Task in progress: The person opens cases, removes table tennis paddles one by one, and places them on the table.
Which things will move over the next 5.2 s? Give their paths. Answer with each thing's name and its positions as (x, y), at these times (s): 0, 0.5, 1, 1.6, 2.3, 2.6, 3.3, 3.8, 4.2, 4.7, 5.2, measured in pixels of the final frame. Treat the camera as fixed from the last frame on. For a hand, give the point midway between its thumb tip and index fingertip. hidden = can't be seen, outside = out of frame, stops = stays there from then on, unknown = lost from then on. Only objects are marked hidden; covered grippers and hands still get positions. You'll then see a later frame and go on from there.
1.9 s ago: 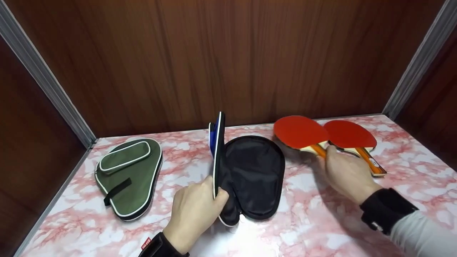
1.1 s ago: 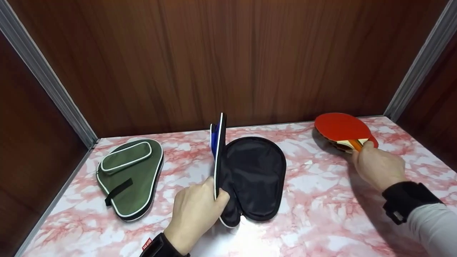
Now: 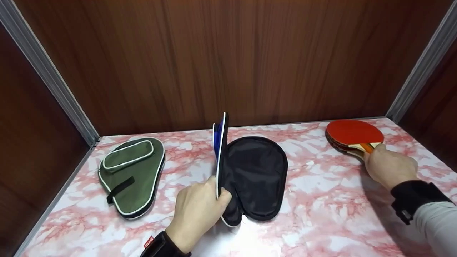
blue paddle case: (236, 173) (237, 173) (237, 173) (236, 173) (239, 172) (247, 169) (255, 168) (256, 173) stops
left hand: (222, 192) (223, 192) (222, 191) (222, 191) (230, 187) (248, 181) (265, 183) (269, 191) (273, 194) (282, 200) (271, 197)
right hand: (377, 155) (378, 159) (379, 163) (379, 164) (378, 157) (361, 148) (312, 146) (307, 149) unknown

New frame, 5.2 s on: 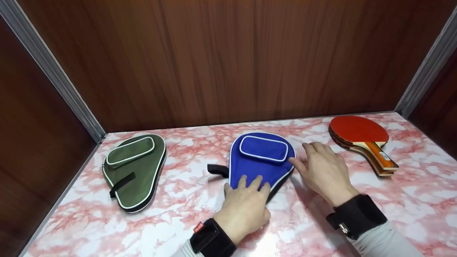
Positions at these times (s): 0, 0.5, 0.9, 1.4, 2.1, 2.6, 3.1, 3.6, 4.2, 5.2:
blue paddle case: (257, 168) (232, 154) (209, 152) (192, 151) (179, 152) stops
green paddle case: (135, 171) (135, 171) (135, 171) (135, 171) (135, 171) (135, 171) (121, 178) (125, 177) (121, 176) (139, 151)
left hand: (269, 193) (245, 175) (224, 168) (208, 168) (195, 167) (181, 155) (139, 164) (142, 172) (133, 173) (149, 153)
right hand: (302, 150) (302, 151) (301, 152) (300, 152) (300, 152) (296, 153) (288, 155) (279, 164) (261, 185) (248, 195)

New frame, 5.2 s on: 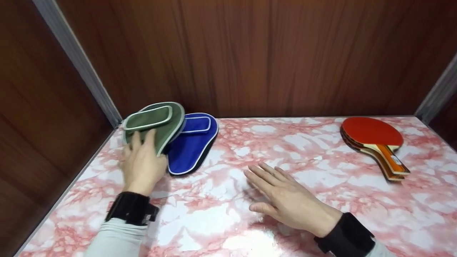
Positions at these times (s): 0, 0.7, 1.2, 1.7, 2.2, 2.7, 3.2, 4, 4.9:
green paddle case: (149, 133) (197, 139) (226, 147) (246, 162) (260, 176) (262, 181) (260, 184) (263, 193) (264, 195)
left hand: (160, 139) (204, 149) (233, 161) (251, 177) (257, 196) (262, 203) (262, 195) (259, 209) (259, 210)
right hand: (250, 186) (256, 180) (268, 165) (278, 159) (281, 159) (280, 164) (283, 161) (290, 163) (302, 169)

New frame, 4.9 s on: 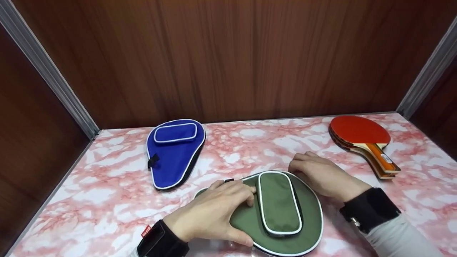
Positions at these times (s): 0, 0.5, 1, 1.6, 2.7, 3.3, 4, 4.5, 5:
green paddle case: (263, 213) (263, 213) (263, 213) (262, 213) (262, 212) (262, 213) (258, 197) stops
right hand: (295, 174) (298, 176) (301, 177) (309, 182) (322, 194) (327, 202) (313, 177) (315, 181) (318, 190)

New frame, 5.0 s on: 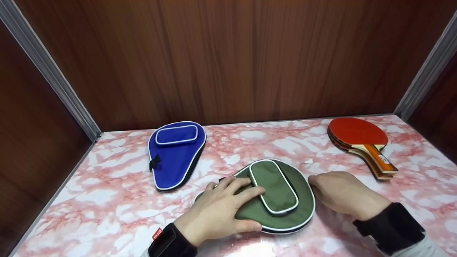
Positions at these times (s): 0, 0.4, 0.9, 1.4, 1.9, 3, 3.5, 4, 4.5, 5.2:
green paddle case: (258, 198) (258, 199) (258, 198) (256, 190) (256, 188) (252, 186) (257, 190) stops
right hand: (317, 190) (322, 198) (327, 208) (314, 187) (312, 184) (307, 194) (303, 174) (302, 182) (302, 191) (291, 196)

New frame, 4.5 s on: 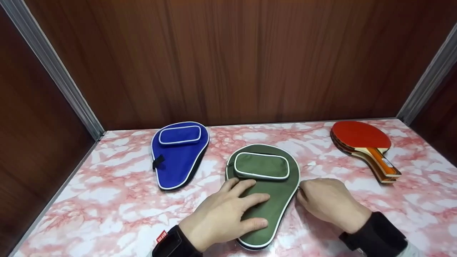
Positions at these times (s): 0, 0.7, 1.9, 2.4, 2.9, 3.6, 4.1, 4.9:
green paddle case: (261, 191) (258, 191) (255, 183) stops
left hand: (272, 206) (273, 204) (280, 210) (280, 210) (280, 210) (269, 196) stops
right hand: (305, 193) (294, 198) (293, 195) (293, 203) (296, 212) (299, 205) (306, 220) (296, 240)

